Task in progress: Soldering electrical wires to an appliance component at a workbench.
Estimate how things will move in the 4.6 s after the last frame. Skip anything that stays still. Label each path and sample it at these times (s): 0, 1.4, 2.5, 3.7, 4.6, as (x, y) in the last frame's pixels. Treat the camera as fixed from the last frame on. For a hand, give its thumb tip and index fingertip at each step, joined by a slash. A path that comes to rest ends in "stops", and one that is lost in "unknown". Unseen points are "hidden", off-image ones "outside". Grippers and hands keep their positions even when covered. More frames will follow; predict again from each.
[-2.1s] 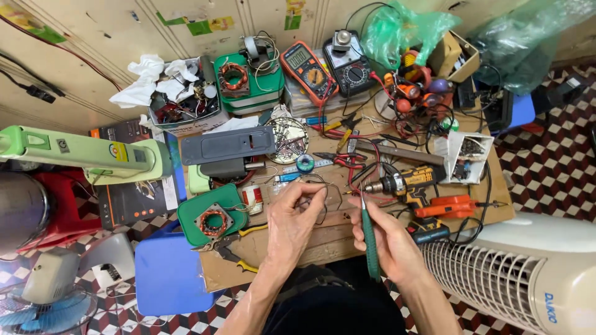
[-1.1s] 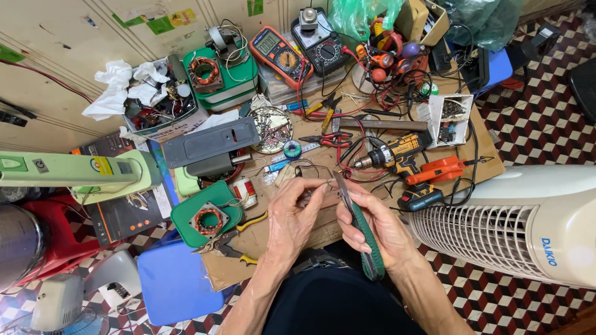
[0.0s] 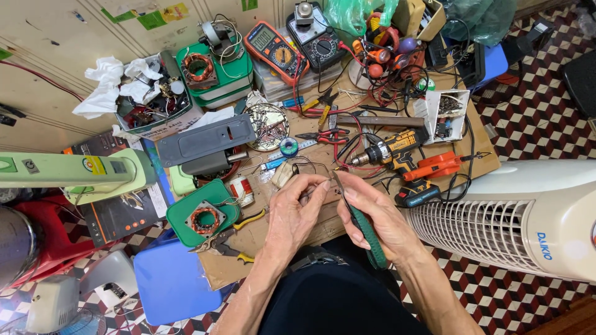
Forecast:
right hand: (350, 192)/(335, 176) (361, 190)/(347, 175) (359, 184)/(341, 175) (355, 187)/(340, 176) (354, 190)/(337, 177)

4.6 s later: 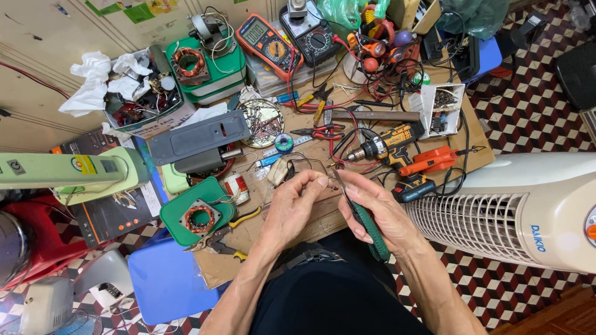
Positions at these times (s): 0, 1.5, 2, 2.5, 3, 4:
green utility knife: (365, 219) (360, 110) stops
thin wire: (330, 178) (326, 176) (327, 174) (345, 176) (342, 175) (291, 181)
left hand: (321, 181)/(326, 185) (321, 180)/(328, 186) (318, 176)/(331, 187) (344, 183)/(342, 182) (341, 179)/(330, 183) (267, 155)/(276, 157)
right hand: (352, 188)/(335, 174) (350, 138)/(335, 139) (338, 169)/(327, 161) (346, 169)/(343, 167) (344, 166)/(343, 164) (306, 197)/(296, 189)

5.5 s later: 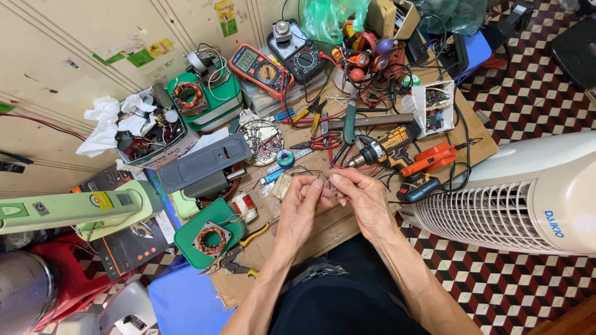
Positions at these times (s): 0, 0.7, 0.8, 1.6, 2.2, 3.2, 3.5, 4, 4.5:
thin wire: (326, 180) (324, 181) (324, 181) (325, 184) (331, 184) (341, 192) (344, 198) stops
left hand: (319, 183)/(321, 182) (314, 182)/(314, 183) (315, 184)/(315, 185) (319, 186)/(319, 191) (323, 194)/(327, 190) (338, 199)/(341, 198) (338, 200)/(340, 200) (344, 206)/(345, 205) (344, 210)/(348, 206)
right hand: (335, 179)/(327, 174) (339, 178)/(327, 174) (337, 179)/(327, 174) (333, 183)/(327, 183) (341, 180)/(336, 183) (352, 191)/(346, 190) (355, 198)/(350, 199) (350, 204)/(341, 202) (352, 197)/(343, 198)

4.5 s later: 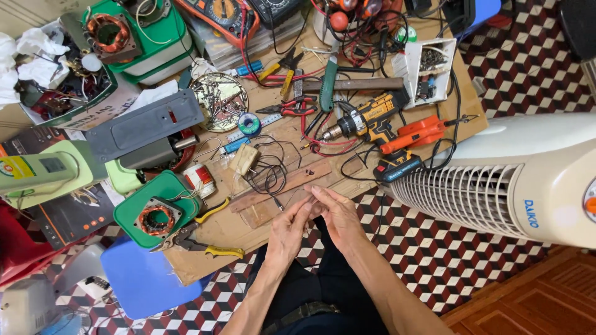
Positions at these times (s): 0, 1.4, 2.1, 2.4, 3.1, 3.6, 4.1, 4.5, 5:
thin wire: (310, 194) (249, 221) (223, 233) (218, 219) (290, 193) (290, 194) (296, 187) stops
orange soldering gun: (416, 133) (416, 133) (414, 134) (428, 132) (388, 189) (354, 186) (353, 186) (354, 188) (347, 196)
left hand: (307, 205)/(313, 197) (234, 211)/(225, 204) (181, 224)/(183, 212) (188, 208)/(195, 197) (294, 199)/(292, 192) (293, 199)/(291, 198) (293, 184)/(291, 179) (295, 189)/(291, 177) (294, 183)/(292, 181)
right hand: (317, 190)/(308, 188) (427, 150)/(430, 145) (403, 125)/(387, 136) (436, 127)/(426, 129) (364, 211)/(367, 205) (337, 207)/(342, 209) (338, 208)/(340, 206) (339, 209)/(343, 200) (342, 214)/(343, 200)

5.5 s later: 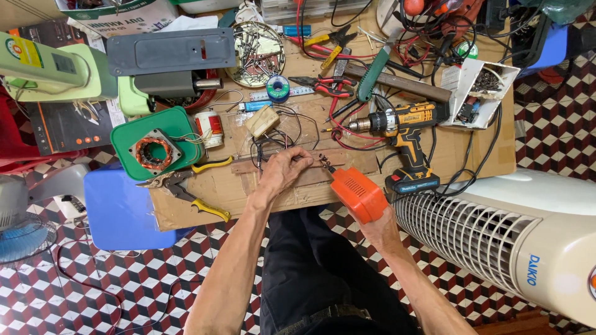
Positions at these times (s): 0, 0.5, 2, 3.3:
thin wire: (315, 165) (315, 165) (315, 167) (301, 169)
orange soldering gun: (359, 194) (358, 193) (357, 193) (369, 188)
left hand: (311, 161)/(308, 159) (311, 161)/(309, 160) (311, 162)/(307, 161) (290, 174)/(287, 164)

